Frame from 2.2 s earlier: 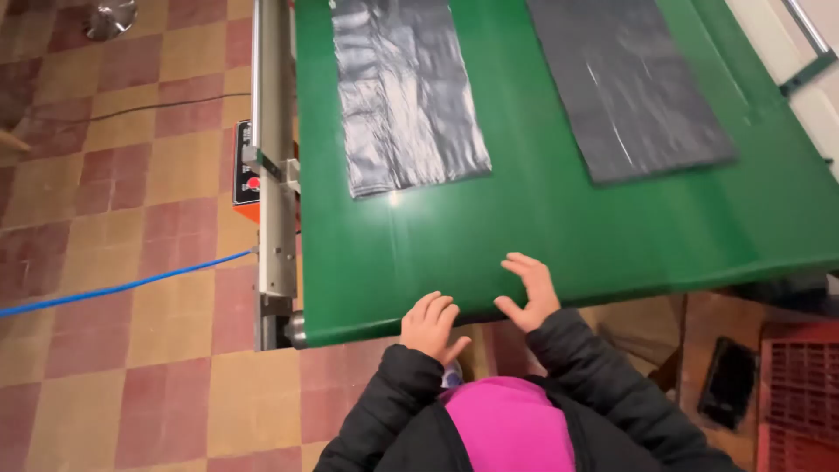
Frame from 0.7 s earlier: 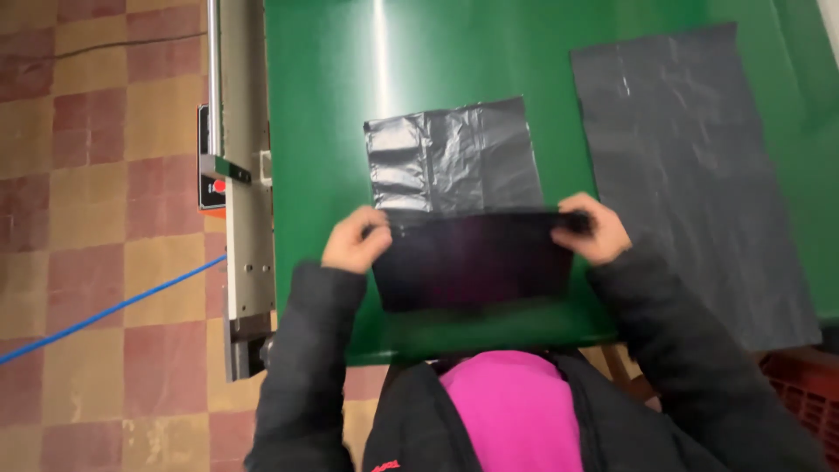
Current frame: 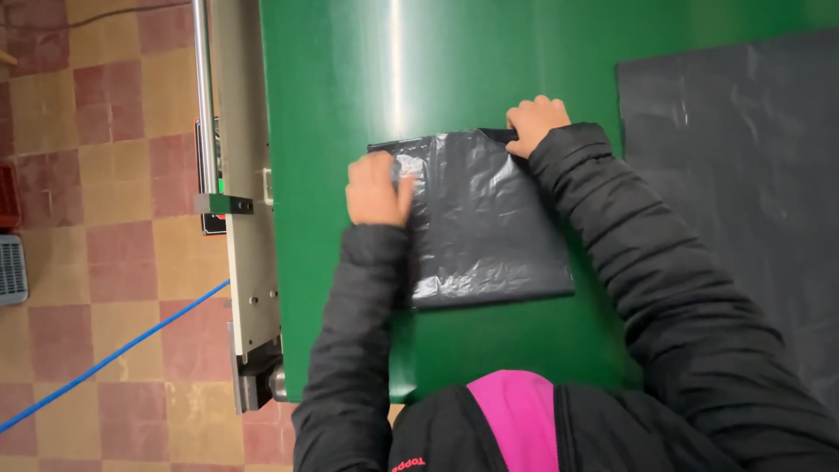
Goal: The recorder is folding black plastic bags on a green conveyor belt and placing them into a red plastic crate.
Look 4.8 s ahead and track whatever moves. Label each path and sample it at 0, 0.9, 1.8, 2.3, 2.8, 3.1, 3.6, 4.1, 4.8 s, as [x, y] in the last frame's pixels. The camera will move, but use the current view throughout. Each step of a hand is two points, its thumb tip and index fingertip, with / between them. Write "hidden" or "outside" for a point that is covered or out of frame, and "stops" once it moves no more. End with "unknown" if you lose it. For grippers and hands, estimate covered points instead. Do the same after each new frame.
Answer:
black plastic bag: [478, 220] [480, 293] [509, 279] [497, 276] stops
black plastic bag: [747, 184] [747, 184] [747, 184] [683, 181] [635, 213] [599, 211] [603, 219] [639, 199] [644, 229]
left hand: [411, 176]/[391, 156] [419, 317]/[417, 304] [476, 252]/[455, 249] [666, 382]/[718, 368] [688, 198]/[684, 187] [605, 139]/[580, 141] [592, 168]/[631, 168] [654, 297]/[659, 261] [733, 222]/[693, 211]
right hand: [511, 144]/[515, 127] [511, 312]/[497, 289] [535, 279]/[523, 278] [806, 397]/[834, 351] outside [753, 116]/[761, 95] [803, 177]/[809, 171] [786, 287]/[788, 274] [753, 288]/[746, 283]

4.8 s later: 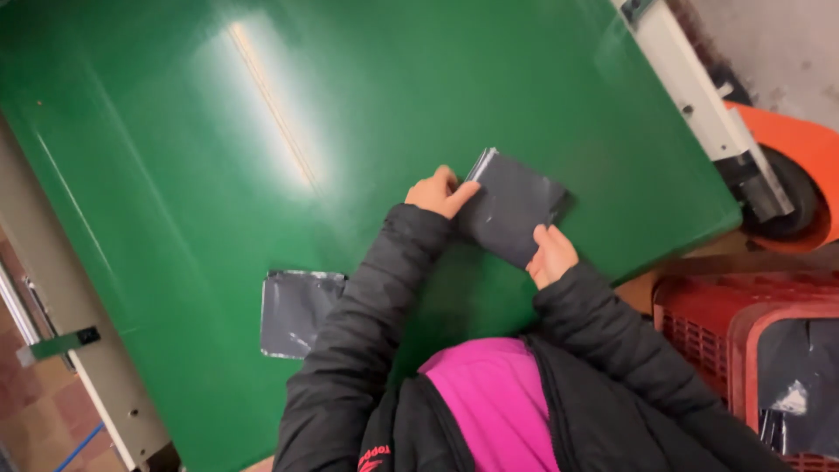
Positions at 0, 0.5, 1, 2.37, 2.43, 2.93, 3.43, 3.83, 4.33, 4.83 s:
black plastic bag: [299, 312] [299, 312] [335, 305] [808, 345] [793, 334] [789, 353] hidden hidden hidden hidden
black plastic bag: [511, 207] [465, 263] [349, 281] [819, 344] [802, 333] [780, 343] hidden hidden hidden hidden
black plastic bag: hidden hidden hidden hidden hidden [107, 63] [107, 63] [107, 63] [97, 316] [97, 350]
left hand: [475, 186]/[454, 189] [421, 303]/[406, 289] [320, 286]/[287, 278] [471, 323]/[471, 309] [470, 323]/[469, 308] [494, 357]/[492, 342] [406, 389]/[397, 379] [285, 425]/[247, 396] [239, 382]/[220, 373] [180, 466]/[178, 452]
right hand: [537, 226]/[533, 225] [488, 265]/[487, 235] [357, 293]/[364, 266] [814, 362]/[838, 354] [802, 350]/[825, 344] [752, 227]/[765, 213] unknown

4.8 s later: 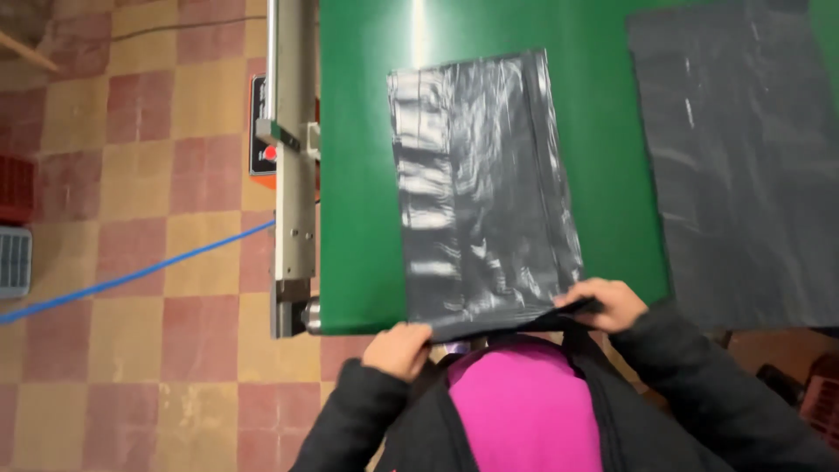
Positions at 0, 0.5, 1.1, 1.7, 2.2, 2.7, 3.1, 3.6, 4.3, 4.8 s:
black plastic bag: [482, 197] [511, 187] [502, 169] [515, 213] [527, 225] [541, 235] [555, 240] [532, 209] stops
black plastic bag: [741, 164] [741, 164] [741, 164] [741, 164] [741, 164] [741, 164] [741, 164] [737, 154] [661, 184] [677, 177]
left hand: [427, 339]/[429, 326] [425, 141]/[416, 138] [591, 245]/[600, 202] [413, 192]/[441, 190] [471, 283]/[469, 281] [500, 203]/[506, 216] [547, 226]/[527, 211] [705, 299]/[717, 286] [597, 101]/[586, 100] [590, 132]/[617, 148]
right hand: [576, 311]/[564, 295] [553, 136]/[566, 129] [539, 125]/[539, 111] [589, 237]/[582, 227] [514, 288]/[498, 253] [557, 260]/[546, 259] [624, 325]/[635, 285] [835, 313]/[832, 284] [724, 83]/[725, 72] [784, 107]/[787, 93]

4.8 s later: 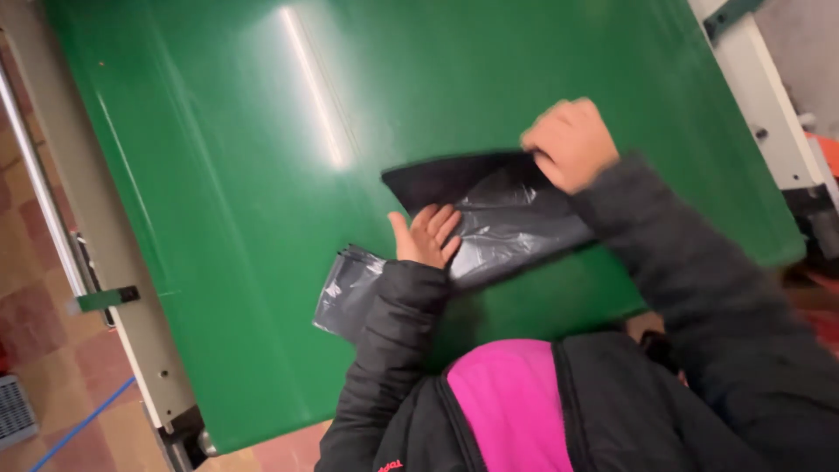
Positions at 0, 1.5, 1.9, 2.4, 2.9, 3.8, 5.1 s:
black plastic bag: [349, 291] [349, 291] [349, 291] [385, 323] [450, 377] [772, 388] hidden
black plastic bag: [498, 216] [600, 224] [408, 284] [416, 281] [433, 329] [757, 372] hidden
left hand: [393, 212]/[437, 203] [551, 243]/[536, 232] [343, 334]/[325, 325] [368, 304]/[338, 285] [437, 367]/[441, 357] [488, 377]/[491, 365] [344, 416]/[318, 396]
right hand: [536, 155]/[528, 145] [609, 256]/[607, 256] [420, 330]/[422, 293] [402, 325]/[412, 292] [468, 379]/[473, 339] [775, 403]/[790, 412] [360, 394]/[350, 368]

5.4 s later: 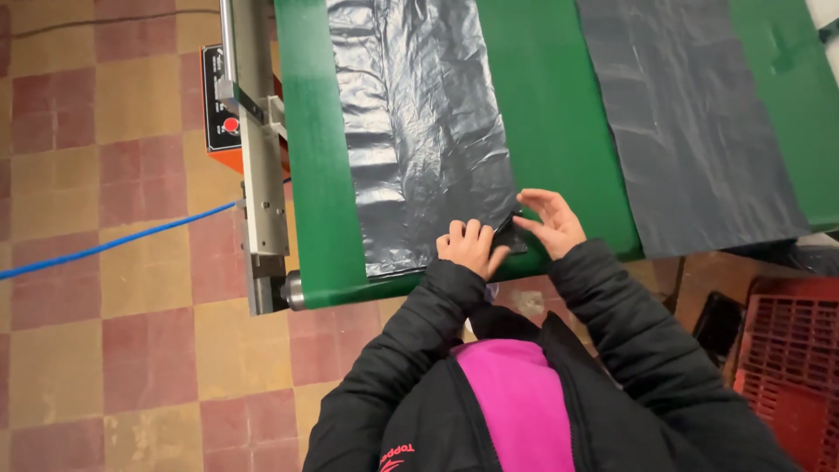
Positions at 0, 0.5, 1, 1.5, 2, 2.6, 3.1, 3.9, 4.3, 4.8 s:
black plastic bag: [422, 131] [434, 128] [488, 127] [471, 122] [470, 108] [503, 145] [522, 168] [549, 154] [574, 87] [574, 87]
black plastic bag: [688, 118] [688, 118] [688, 118] [688, 118] [688, 118] [688, 118] [688, 118] [688, 118] [666, 137] [646, 110]
left hand: [496, 243]/[485, 234] [501, 239]/[492, 234] [424, 199]/[424, 195] [396, 77]/[383, 75] [510, 149]/[501, 111] [415, 147]/[422, 136] [484, 234]/[478, 233] [583, 186]/[578, 153] [690, 245]/[711, 223] [674, 47]/[668, 44]
right hand: [532, 226]/[531, 194] [531, 238]/[517, 200] [574, 192]/[564, 163] [522, 98]/[531, 87] [502, 61]/[500, 47] [574, 157]/[568, 147] [513, 231]/[496, 207] [644, 252]/[656, 198] [760, 247]/[752, 199] [831, 20]/[831, 6]

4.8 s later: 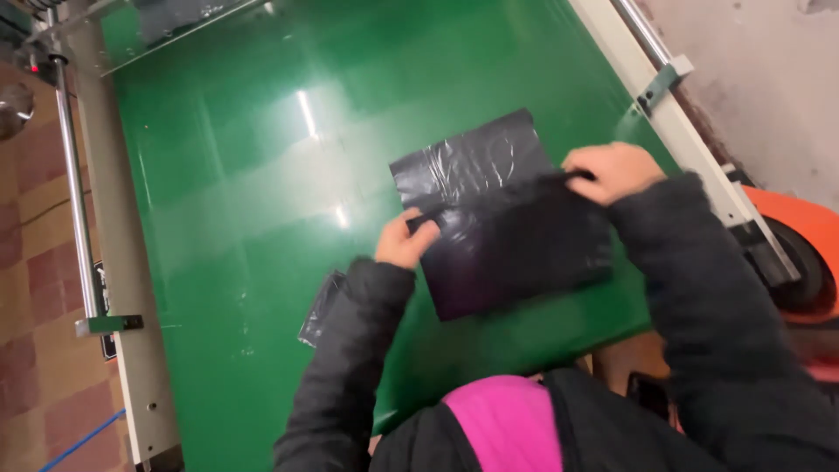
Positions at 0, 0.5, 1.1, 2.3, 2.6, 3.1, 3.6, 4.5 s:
black plastic bag: [323, 311] [323, 311] [323, 311] [323, 311] [323, 311] [367, 321] [434, 381] [687, 446]
black plastic bag: [505, 223] [488, 223] [498, 230] [577, 239] [455, 279] [422, 288] [402, 338] [653, 419]
left hand: [436, 228]/[436, 221] [410, 174]/[401, 173] [401, 223]/[419, 217] [532, 230]/[514, 224] [392, 295]/[370, 290] [372, 293]/[349, 276] [414, 360]/[417, 343] [453, 389]/[453, 374]
right hand: [571, 183]/[568, 169] [497, 141]/[499, 120] [548, 235]/[539, 226] [579, 263]/[587, 251] [450, 300]/[454, 283] [398, 311]/[411, 284] [442, 362]/[439, 325] outside

